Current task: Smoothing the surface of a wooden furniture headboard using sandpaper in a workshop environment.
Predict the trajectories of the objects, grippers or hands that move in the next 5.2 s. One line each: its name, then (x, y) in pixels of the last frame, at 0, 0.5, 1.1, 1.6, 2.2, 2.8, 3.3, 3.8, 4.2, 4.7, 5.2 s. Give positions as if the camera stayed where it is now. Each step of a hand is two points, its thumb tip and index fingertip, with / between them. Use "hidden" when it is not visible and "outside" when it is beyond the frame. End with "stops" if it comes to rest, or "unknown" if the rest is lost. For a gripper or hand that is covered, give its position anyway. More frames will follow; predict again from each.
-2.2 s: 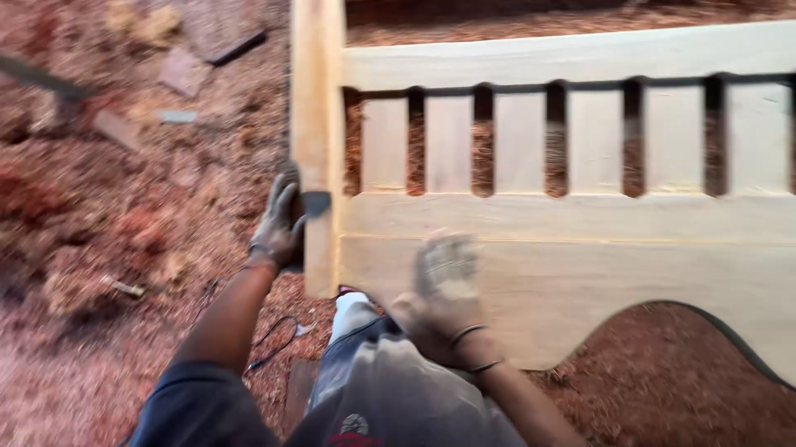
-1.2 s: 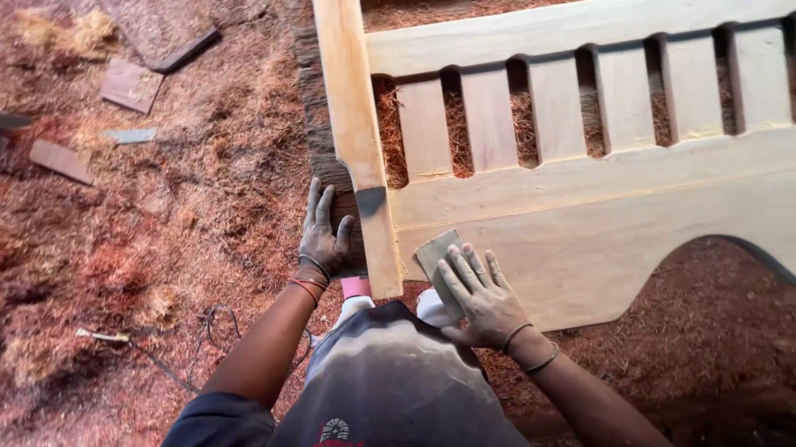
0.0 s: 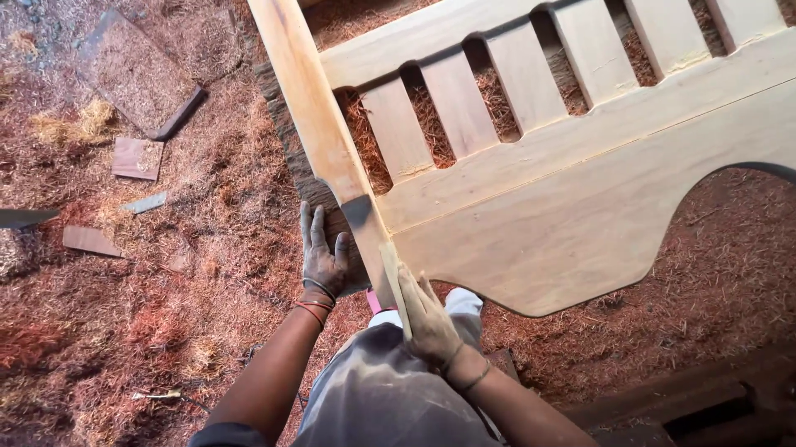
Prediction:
folded sandpaper pad: (397, 288) (391, 271) (401, 299) (397, 273) (409, 294) (415, 305) (406, 291) (398, 268) (400, 279) (398, 262) (399, 283)
left hand: (346, 235)/(319, 207) (344, 234)/(316, 206) (378, 275)/(399, 257) (386, 231)/(377, 233) (392, 267)/(384, 265) (402, 278)/(394, 275) (396, 259)/(384, 257) (386, 238)/(382, 237) (388, 248)/(376, 248) (388, 241)/(379, 242) (390, 254)/(384, 258)
right hand: (405, 314)/(406, 274) (397, 290)/(399, 252) (399, 299)/(402, 272) (400, 283)/(401, 253) (411, 307)/(407, 272) (408, 322)/(413, 285) (407, 305)/(410, 272) (408, 294)/(401, 264) (405, 299)/(403, 262) (404, 289)/(400, 254) (403, 296)/(405, 262)

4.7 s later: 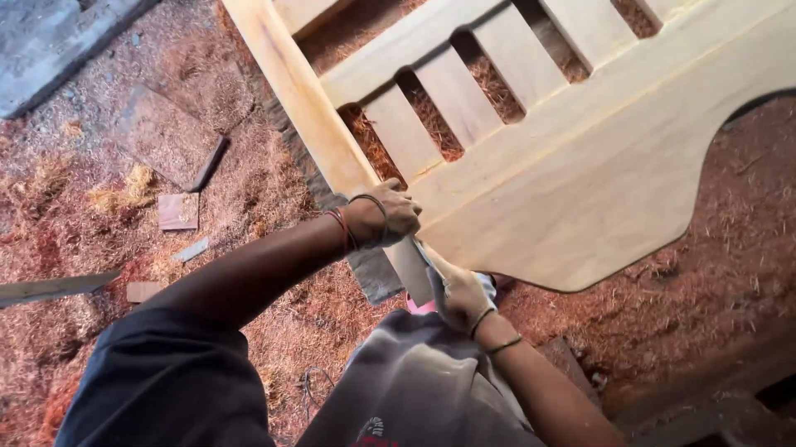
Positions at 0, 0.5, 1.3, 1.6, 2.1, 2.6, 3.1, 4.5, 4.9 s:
folded sandpaper pad: (425, 258) (430, 277) (492, 358) (425, 281) (414, 268) (404, 273) (412, 277) (404, 268) (430, 298)
left hand: (412, 239)/(404, 241) (416, 251)/(411, 256) (472, 333)/(478, 329) (413, 261)/(419, 261) (400, 249)/(411, 251) (383, 255)/(411, 237) (393, 263)/(417, 243) (400, 242)/(408, 245) (408, 288)/(422, 277)
right hand: (436, 283)/(427, 249) (436, 289)/(432, 256) (489, 368)/(490, 328) (424, 299)/(431, 258) (435, 287)/(427, 243) (427, 288)/(416, 246) (433, 292)/(420, 253) (432, 284)/(413, 245) (443, 307)/(436, 277)

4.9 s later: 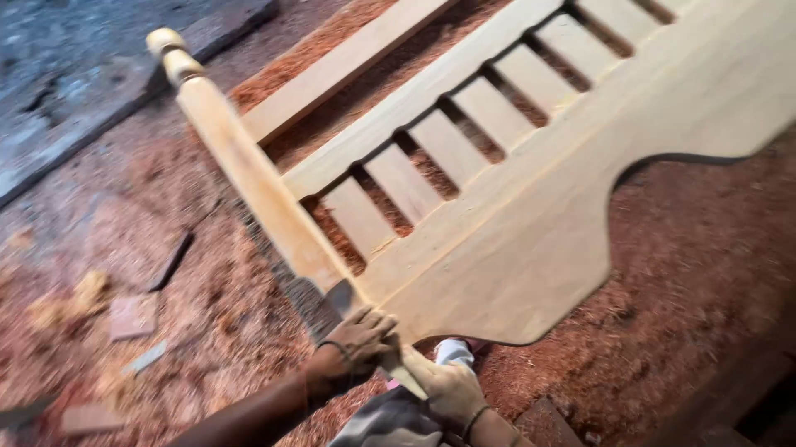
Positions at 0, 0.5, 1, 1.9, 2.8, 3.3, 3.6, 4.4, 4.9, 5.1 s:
folded sandpaper pad: (400, 370) (382, 360) (389, 367) (391, 378) (396, 383) (403, 388) (372, 352) (378, 365) (363, 346) (396, 388)
left hand: (379, 363)/(391, 350) (358, 346)/(377, 334) (359, 346)/(376, 335) (367, 355)/(388, 342) (373, 359)/(388, 352) (378, 365)/(396, 356) (357, 326)/(375, 320) (362, 346)/(378, 333) (351, 327)/(368, 304) (374, 380)/(396, 351)
right hand: (414, 378)/(403, 347) (404, 368)/(399, 345) (408, 372)/(402, 348) (402, 384)/(399, 348) (405, 388)/(400, 350) (412, 393)/(406, 355) (377, 357)/(382, 322) (387, 371)/(382, 335) (383, 357)/(375, 319) (402, 391)/(396, 352)

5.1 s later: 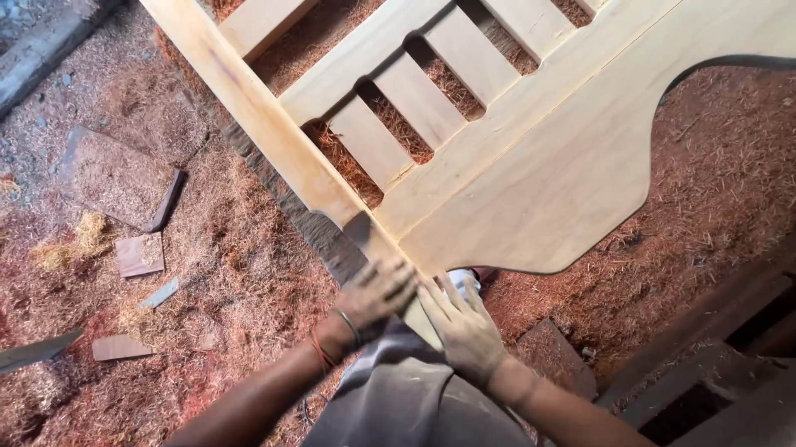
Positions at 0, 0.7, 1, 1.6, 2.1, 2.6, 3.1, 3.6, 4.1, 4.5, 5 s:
folded sandpaper pad: (420, 318) (396, 293) (427, 327) (399, 282) (378, 258) (378, 256) (393, 272) (398, 277) (383, 255) (380, 256) (387, 275)
left hand: (397, 310)/(419, 283) (383, 281)/(401, 257) (403, 315)/(428, 290) (383, 269)/(393, 268) (369, 240)/(379, 227) (366, 234)/(377, 217) (374, 244)/(381, 226) (380, 249)/(384, 242) (374, 232)/(375, 229) (367, 235)/(374, 223) (365, 258)/(386, 234)
right hand: (427, 321)/(421, 284) (410, 302)/(404, 264) (432, 329)/(428, 292) (410, 288)/(402, 256) (393, 263)/(380, 232) (392, 262)/(381, 228) (401, 273)/(393, 238) (406, 283)/(397, 247) (403, 262)/(385, 233) (393, 258)/(382, 231) (403, 282)/(391, 246)

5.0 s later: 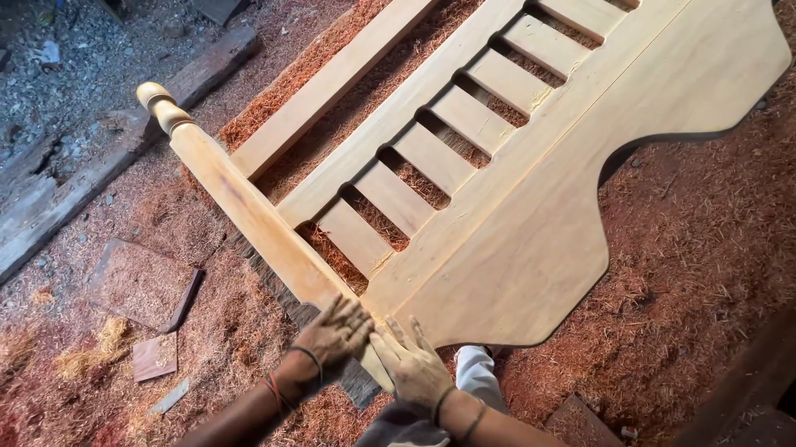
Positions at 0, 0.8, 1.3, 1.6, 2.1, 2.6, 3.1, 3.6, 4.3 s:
folded sandpaper pad: (374, 360) (374, 366) (385, 373) (391, 372) (395, 375) (379, 361) (360, 343) (371, 352) (327, 400)
left hand: (353, 344)/(374, 319) (359, 350)/(370, 318) (361, 357)/(379, 325) (372, 353)/(389, 334) (381, 352)/(391, 338) (361, 337)/(379, 329) (347, 323)/(359, 295) (352, 333)/(366, 306) (263, 421)/(232, 380)
right hand: (390, 366)/(376, 331) (393, 372)/(376, 333) (402, 376)/(387, 338) (403, 376)/(394, 344) (414, 371)/(398, 344) (396, 366)/(382, 334) (379, 345)/(363, 315) (393, 360)/(374, 320) (341, 398)/(330, 383)

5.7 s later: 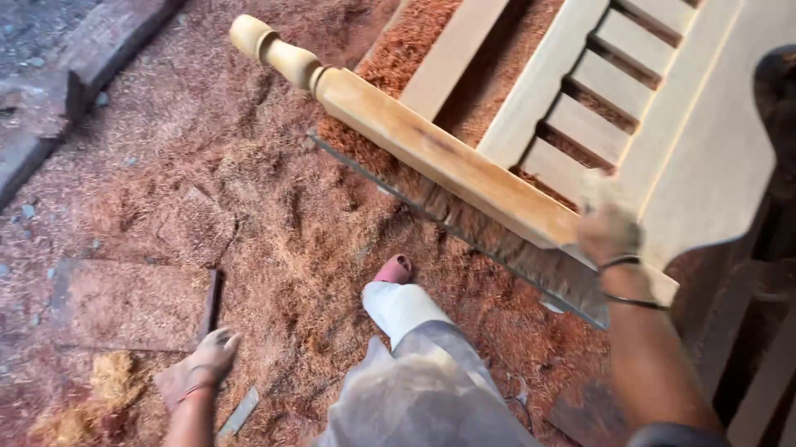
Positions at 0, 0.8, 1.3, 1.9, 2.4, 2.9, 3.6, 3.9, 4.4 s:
folded sandpaper pad: (599, 190) (536, 169) (518, 153) (440, 107) (398, 81) (409, 97) (355, 77) (432, 124) (376, 87)
left hand: (243, 338)/(231, 333) (237, 35)/(231, 23) (296, 41)/(305, 30) (293, 51)/(302, 44) (285, 40)/(292, 30) (286, 45)/(292, 38) (286, 38)/(293, 37) (288, 43)/(294, 42) (295, 49)/(298, 49)
right hand: (576, 206)/(584, 205) (512, 165)/(523, 151) (494, 150)/(500, 140) (428, 109)/(435, 90) (384, 78)/(381, 69) (392, 90)/(392, 86) (339, 73)/(341, 68) (412, 111)/(411, 112) (348, 79)/(351, 72)

